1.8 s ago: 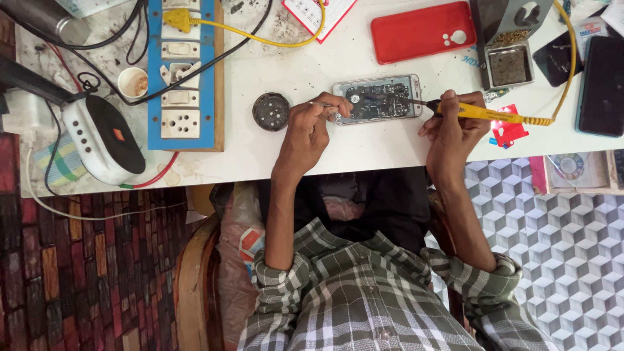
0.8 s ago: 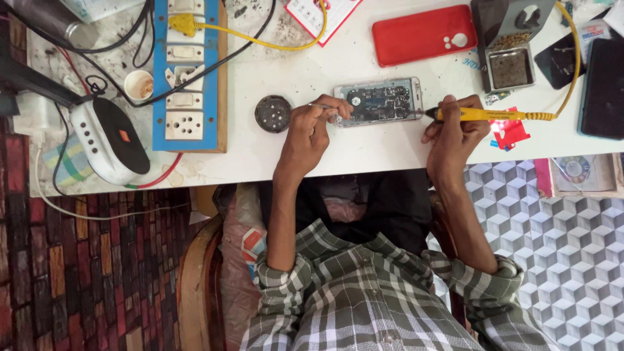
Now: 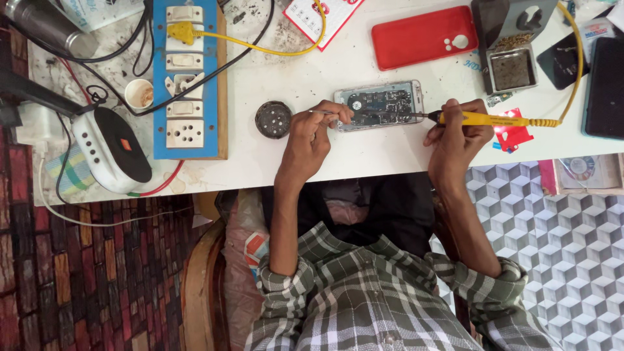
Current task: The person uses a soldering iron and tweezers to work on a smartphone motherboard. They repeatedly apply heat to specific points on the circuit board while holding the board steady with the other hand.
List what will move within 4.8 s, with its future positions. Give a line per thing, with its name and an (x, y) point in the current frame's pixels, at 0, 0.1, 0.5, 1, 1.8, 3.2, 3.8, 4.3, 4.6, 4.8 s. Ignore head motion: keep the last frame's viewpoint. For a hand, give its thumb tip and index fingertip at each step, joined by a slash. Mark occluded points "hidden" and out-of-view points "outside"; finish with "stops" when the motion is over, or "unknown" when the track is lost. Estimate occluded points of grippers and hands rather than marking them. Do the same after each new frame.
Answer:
right hand: (455, 101)/(451, 117) (456, 101)/(454, 117) (457, 102)/(456, 119) (456, 100)/(456, 118) (452, 99)/(451, 115) (455, 97)/(453, 113) (454, 96)/(450, 113) (453, 95)/(449, 113) (460, 100)/(458, 113) (466, 102)/(466, 115)

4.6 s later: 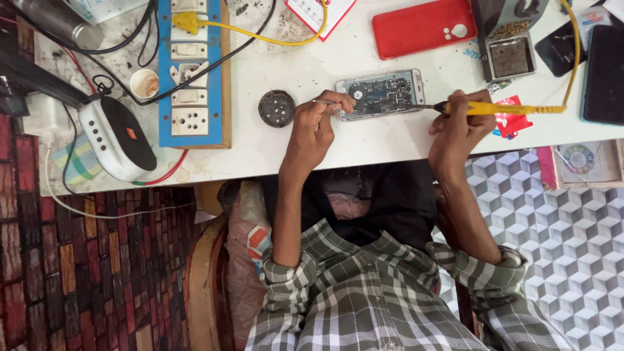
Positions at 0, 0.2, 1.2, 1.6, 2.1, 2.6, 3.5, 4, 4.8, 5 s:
yellow soldering iron: (479, 108) (484, 111) (476, 112) (478, 109) (476, 112) (474, 113) (477, 119) (479, 122) stops
right hand: (461, 92)/(459, 105) (467, 94)/(467, 107) (460, 93)/(460, 110) (460, 91)/(459, 109) (457, 94)/(456, 112) (454, 97)/(456, 112) (462, 99)/(463, 116) stops

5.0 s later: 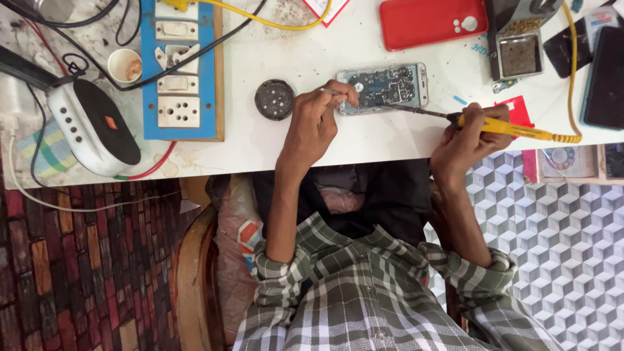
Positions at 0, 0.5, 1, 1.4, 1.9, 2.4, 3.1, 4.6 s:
yellow soldering iron: (492, 125) (492, 130) (492, 129) (488, 131) (487, 131) (488, 128) (488, 120) (479, 124)
right hand: (477, 101)/(476, 120) (479, 108)/(474, 123) (478, 106)/(475, 120) (474, 106)/(474, 122) (473, 107)/(472, 123) (471, 105)/(471, 124) (473, 102)/(470, 116) (461, 102)/(461, 118)

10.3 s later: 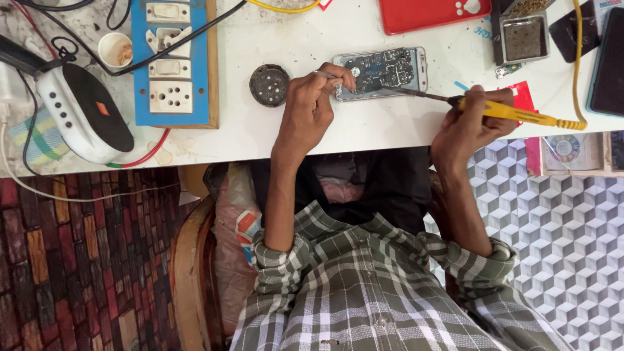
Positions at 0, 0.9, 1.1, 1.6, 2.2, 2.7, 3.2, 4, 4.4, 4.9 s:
yellow soldering iron: (493, 109) (532, 105) (519, 105) (506, 110) (520, 99) (520, 101) (516, 101) (502, 115) (500, 123) (499, 125)
right hand: (479, 86)/(478, 104) (528, 86)/(509, 96) (516, 83)/(498, 97) (492, 91)/(486, 93) (510, 80)/(495, 91) (510, 81)/(505, 92) (506, 81)/(499, 91) (489, 93)/(487, 100) (485, 99)/(489, 104) (484, 100)/(488, 107)

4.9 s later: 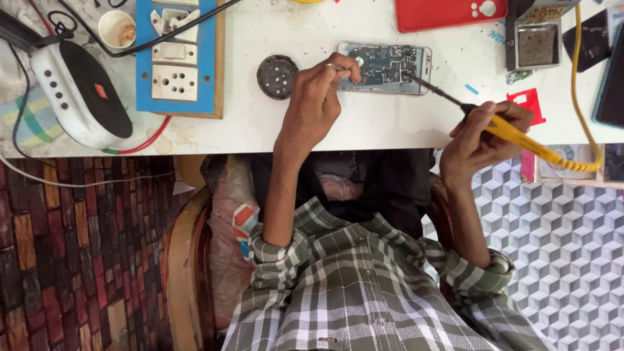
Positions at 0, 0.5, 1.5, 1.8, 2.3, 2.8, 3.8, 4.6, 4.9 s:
yellow soldering iron: (503, 129) (501, 128) (494, 123) (503, 120) (523, 86) (512, 79) (517, 76) (513, 71) (511, 77)
metal tweezers: (336, 67) (335, 68) (335, 61) (339, 61) (403, 60) (372, 59) (339, 63) (363, 46) (351, 31)
left hand: (335, 74)/(345, 81) (331, 75)/(345, 80) (329, 75)/(342, 70) (348, 65)/(356, 72) (396, 72)/(413, 68) (357, 73)/(381, 60) (336, 52)/(350, 42) (354, 62)/(374, 55) (348, 37)/(369, 36)
right hand: (491, 103)/(493, 110) (489, 100)/(489, 107) (477, 95)/(481, 100) (482, 90)/(482, 97) (490, 62)/(488, 76) (474, 58)/(475, 76) (480, 60)/(476, 73) (472, 55)/(472, 73) (469, 59)/(470, 77)

